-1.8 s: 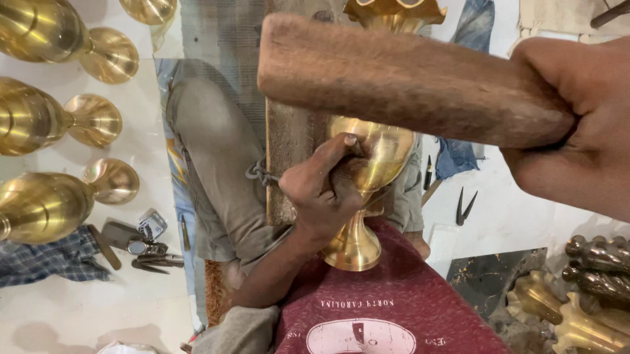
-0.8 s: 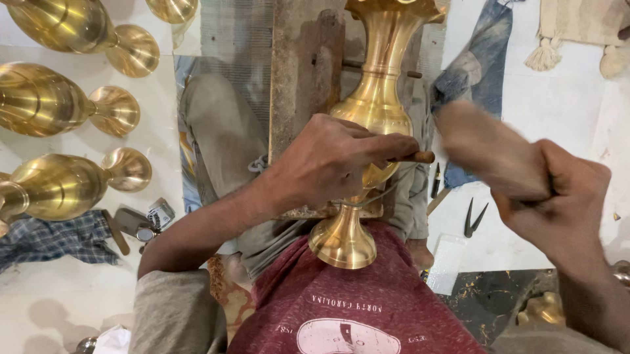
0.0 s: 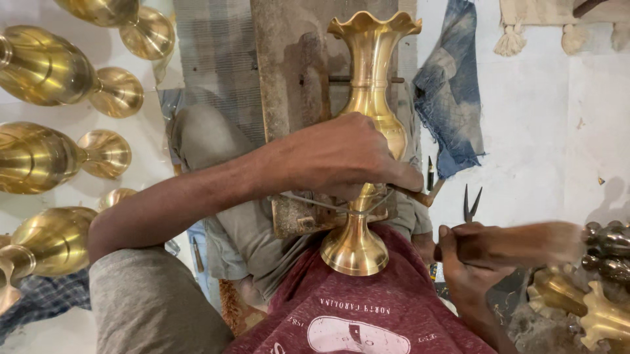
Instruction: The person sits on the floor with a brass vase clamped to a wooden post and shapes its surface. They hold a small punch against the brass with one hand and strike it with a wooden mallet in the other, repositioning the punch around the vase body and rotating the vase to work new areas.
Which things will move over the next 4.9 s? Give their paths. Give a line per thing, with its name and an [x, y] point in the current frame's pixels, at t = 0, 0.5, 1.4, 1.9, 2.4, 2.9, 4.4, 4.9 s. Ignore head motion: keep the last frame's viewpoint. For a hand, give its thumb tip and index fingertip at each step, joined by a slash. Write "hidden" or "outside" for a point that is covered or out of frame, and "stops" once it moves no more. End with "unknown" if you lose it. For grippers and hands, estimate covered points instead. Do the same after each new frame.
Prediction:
wooden mallet: [512, 245] [450, 247] [434, 137] [378, 101] [426, 109] [473, 177] [378, 301] [455, 224]
small metal punch: [411, 194] [397, 209] [362, 182] [342, 167] [371, 158] [390, 173] [383, 156] [419, 193]
left hand: [375, 168]/[423, 179] [372, 174]/[393, 193] [335, 165]/[354, 149] [329, 168]/[332, 153] [366, 184]/[367, 145] [368, 169]/[399, 162] [372, 171]/[388, 154] [401, 172]/[433, 182]
right hand: [450, 225]/[460, 228] [444, 231]/[457, 226] [512, 178]/[507, 151] [500, 128]/[487, 98] [451, 159]/[465, 134] [509, 200]/[514, 186] [383, 261]/[385, 248] [408, 222]/[417, 216]

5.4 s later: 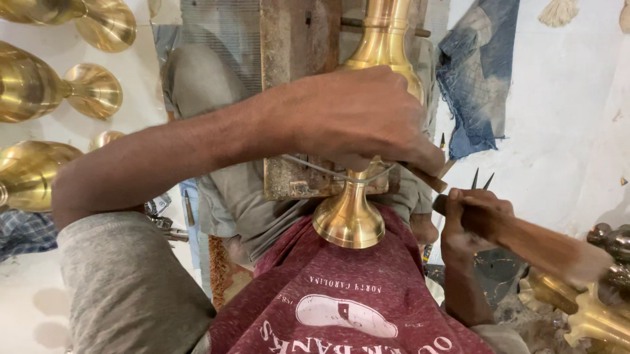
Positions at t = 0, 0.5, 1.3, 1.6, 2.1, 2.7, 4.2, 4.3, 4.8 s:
wooden mallet: [522, 238] [501, 165] [426, 113] [412, 110] [483, 80] [409, 119] [486, 56] [483, 39] [450, 102]
small metal punch: [423, 176] [415, 151] hidden hidden [367, 137] hidden [374, 114] [375, 113] [406, 125]
left hand: [415, 146]/[449, 169] [378, 138]/[416, 134] [336, 144]/[328, 124] [326, 146]/[325, 126] [337, 128]/[364, 123] [332, 150]/[337, 144] [369, 119]/[376, 101] [368, 118]/[375, 101] [364, 143]/[390, 115]
right hand: [462, 190]/[488, 198] [518, 196]/[527, 184] [548, 144]/[546, 105] [538, 140]/[536, 89] [549, 143]/[555, 109] [535, 157]/[533, 121] [481, 130]/[496, 107] [515, 119]/[524, 78] [539, 138]/[548, 98]

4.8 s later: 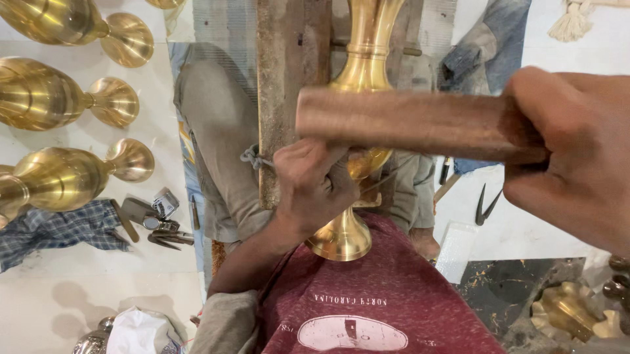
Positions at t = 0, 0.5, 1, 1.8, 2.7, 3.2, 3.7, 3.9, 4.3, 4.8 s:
wooden mallet: [423, 123] [563, 139] [480, 247] [574, 99] [437, 130] [470, 188] [478, 194] [500, 180] [500, 161] [488, 104]
small metal punch: [376, 144] [405, 156] [408, 200] [375, 140] [375, 158] [375, 167] [375, 152] [382, 159] [362, 159] [332, 151]
left hand: [343, 159]/[364, 134] [376, 184]/[392, 143] [397, 159]/[417, 183] [333, 146]/[369, 119] [321, 169]/[326, 133] [372, 174]/[389, 153] [357, 145]/[382, 130] [350, 153]/[385, 145] [346, 169]/[354, 149] [316, 154]/[327, 139]
right hand: [509, 161]/[514, 122] [486, 201]/[499, 179] [433, 223]/[435, 237] [472, 167]/[490, 157] [542, 175]/[526, 135] [499, 216]/[511, 198] [434, 213]/[445, 213] [451, 203]/[464, 200] [508, 207]/[518, 185] [547, 177]/[548, 150]

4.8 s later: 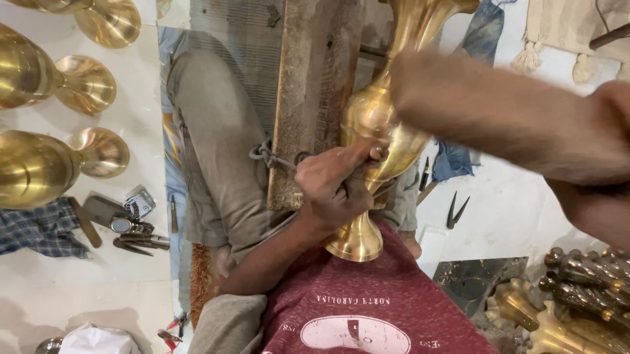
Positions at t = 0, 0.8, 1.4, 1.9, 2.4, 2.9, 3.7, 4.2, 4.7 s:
wooden mallet: [512, 118] [593, 168] [502, 187] [500, 212] [518, 187] [483, 161] [495, 152] [500, 138] [493, 155]
small metal punch: [377, 152] [404, 152] [411, 160] [415, 186] [335, 122] [407, 151] [370, 157] hidden hidden
left hand: [356, 155]/[375, 140] [368, 150]/[403, 137] [385, 155]/[416, 147] [396, 170]/[425, 171] [336, 122]/[332, 102] [390, 158]/[407, 136] [360, 163]/[373, 139] [371, 154]/[386, 134] [382, 166]/[414, 148]
right hand: [562, 183]/[565, 161] [521, 206]/[537, 206] [520, 225]/[530, 202] [480, 205]/[503, 191] [498, 201]/[521, 187] [458, 192]/[470, 173] [571, 186]/[522, 138] [568, 178]/[540, 129] [549, 200]/[535, 146]

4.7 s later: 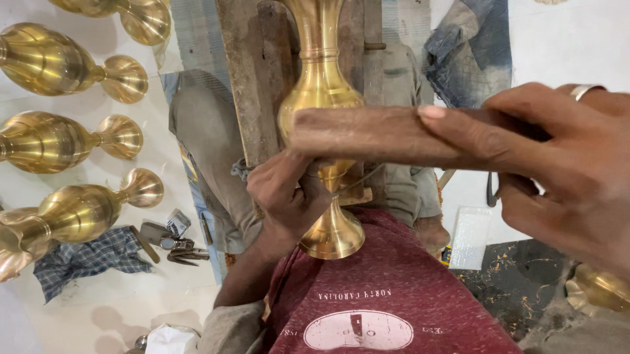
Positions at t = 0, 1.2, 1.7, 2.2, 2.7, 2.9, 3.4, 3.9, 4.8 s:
wooden mallet: [408, 137] [413, 150] [354, 149] [350, 177] [417, 152] [432, 159] [354, 283] [333, 286] [439, 80]
small metal punch: hidden hidden hidden hidden hidden [357, 150] [298, 83] [298, 82] [308, 83]
brass vase with fluted rim: [321, 113] [321, 113] [321, 113] [321, 113] [321, 113] [321, 113] [328, 127] [327, 130] [333, 131]
left hand: [307, 168]/[324, 145] [304, 164]/[321, 135] [309, 163]/[304, 165] [323, 168]/[317, 161] [320, 172]/[336, 156] [333, 160]/[360, 149] [313, 103]/[302, 62] [314, 106]/[305, 64] [317, 104]/[302, 55]
right hand: [494, 173]/[436, 120] [477, 184]/[458, 146] [472, 184]/[401, 133] [470, 196]/[395, 158] [481, 185]/[454, 138] [457, 193]/[473, 151] [372, 257]/[355, 236] [356, 265]/[345, 243] [427, 135]/[445, 84]

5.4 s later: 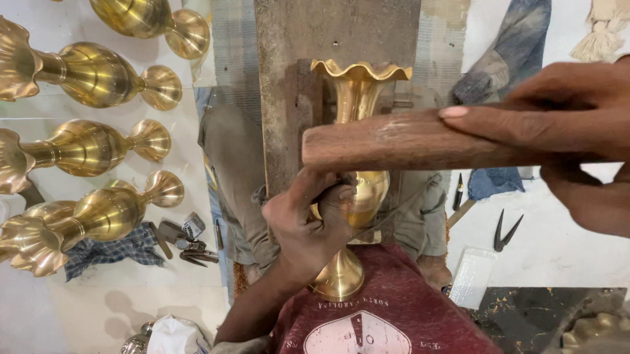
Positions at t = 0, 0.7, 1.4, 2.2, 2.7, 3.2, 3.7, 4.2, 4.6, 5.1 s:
wooden mallet: [428, 140] [531, 172] [453, 261] [449, 215] [533, 174] [510, 111] [517, 154] [474, 246] [489, 295] [442, 259]
small metal punch: [335, 177] [392, 182] [398, 219] [385, 181] [383, 180] [342, 171] [354, 188] [376, 207] [374, 227] [364, 196]
left hand: [335, 189]/[330, 153] [360, 208]/[397, 167] [368, 190]/[415, 209] [344, 177]/[396, 160] [344, 187]/[386, 167] [323, 190]/[332, 158] [324, 212]/[344, 173] [344, 213]/[384, 197] [354, 216]/[393, 225] [343, 193]/[380, 185]
right hand: [526, 149]/[462, 98] [524, 242]/[540, 209] [425, 282]/[461, 265] [428, 257]/[464, 219] [489, 223]/[498, 194] [538, 204]/[516, 139] [520, 226]/[515, 161] [470, 302]/[496, 261] [438, 282]/[462, 282] [412, 284]/[446, 256]

